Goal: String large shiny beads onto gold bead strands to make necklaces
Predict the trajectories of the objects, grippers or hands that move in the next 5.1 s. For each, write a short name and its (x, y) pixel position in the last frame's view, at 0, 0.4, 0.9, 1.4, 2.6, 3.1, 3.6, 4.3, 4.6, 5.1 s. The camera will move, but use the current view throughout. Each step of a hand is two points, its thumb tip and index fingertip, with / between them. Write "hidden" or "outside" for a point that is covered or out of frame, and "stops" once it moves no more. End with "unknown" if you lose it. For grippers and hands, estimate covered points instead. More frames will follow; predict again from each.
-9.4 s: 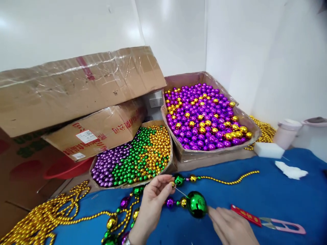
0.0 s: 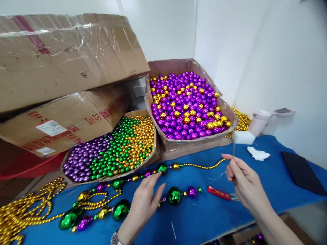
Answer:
necklace of gold strand and large shiny beads: (121, 208) (122, 205) (122, 205) (137, 198) (165, 168) (175, 183) (176, 196) (149, 227) outside outside
long thin beading needle: (234, 150) (228, 148) (216, 149) (250, 135) (241, 164) (248, 170) (260, 181) stops
large shiny green bead: (174, 196) (174, 196) hidden hidden (182, 191) (179, 194) (177, 201) (172, 216) (162, 224) (144, 227)
small shiny gold bead: (185, 193) (185, 193) hidden hidden (191, 191) hidden hidden hidden hidden hidden
left hand: (163, 187)/(163, 174) (159, 170)/(160, 162) (196, 182)/(198, 177) (204, 180)/(206, 184) (196, 166)/(194, 171) (180, 159)/(180, 164) (189, 166)/(188, 171) (186, 169)/(184, 176) (191, 156)/(189, 162) (190, 166)/(185, 174)
right hand: (232, 161)/(224, 156) (228, 167)/(220, 160) (220, 167)/(212, 160) (240, 150)/(232, 146) (243, 164)/(243, 161) (227, 150)/(227, 150) unknown

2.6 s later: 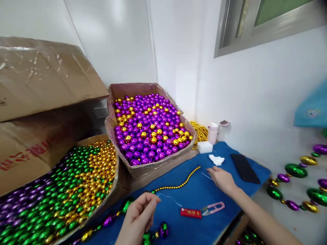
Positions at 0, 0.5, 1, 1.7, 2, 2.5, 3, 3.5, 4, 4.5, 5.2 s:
necklace of gold strand and large shiny beads: (123, 214) (136, 231) outside outside hidden hidden outside outside outside outside outside
long thin beading needle: (208, 176) (210, 184) (216, 202) stops
large shiny green bead: (147, 239) (142, 244) outside outside outside outside outside outside outside hidden hidden
left hand: (158, 199)/(159, 204) (141, 195)/(142, 200) (149, 202)/(151, 208) (144, 209)/(143, 218) (145, 192)/(145, 200) (143, 206)/(139, 218) (172, 240)/outside (143, 225)/(137, 241) (140, 236)/(146, 229) (134, 243)/(146, 227) outside/(146, 238)
right hand: (209, 176)/(209, 173) (194, 166)/(194, 166) unknown

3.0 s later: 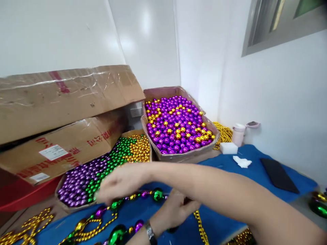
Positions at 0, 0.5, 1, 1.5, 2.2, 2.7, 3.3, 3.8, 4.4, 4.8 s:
necklace of gold strand and large shiny beads: (138, 218) (133, 212) (135, 210) (132, 208) (130, 207) (128, 210) (117, 220) (125, 215) (125, 214) (104, 239)
large shiny green bead: (157, 214) (164, 218) (164, 218) hidden hidden (165, 218) (159, 216) (165, 210) (162, 213) (154, 222)
left hand: (198, 203)/(200, 208) (177, 186)/(174, 196) (176, 191)/(180, 190) (173, 194)/(180, 187) (173, 195)/(182, 190) (170, 197)/(174, 193) (154, 187)/(155, 197) (156, 193)/(157, 206) (159, 184)/(160, 196) (158, 188)/(161, 200)
right hand: (104, 197)/(115, 199) (182, 182)/(177, 181) (183, 192)/(181, 197) (178, 189)/(179, 200) (174, 202)/(171, 209) (176, 196)/(178, 205) (177, 197)/(174, 203) (189, 207)/(189, 213) (191, 187)/(191, 202) (183, 176)/(188, 191)

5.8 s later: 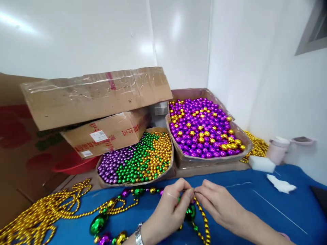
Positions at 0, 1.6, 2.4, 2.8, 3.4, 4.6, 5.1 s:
necklace of gold strand and large shiny beads: (146, 208) (161, 204) (153, 192) (150, 190) (149, 191) stops
large shiny green bead: (190, 212) (181, 201) hidden hidden hidden hidden hidden
left hand: (192, 190)/(192, 201) (185, 170)/(186, 175) (182, 195)/(181, 207) (181, 194)/(180, 196) (179, 198)/(180, 209) (177, 202)/(183, 205) (178, 206)/(182, 200)

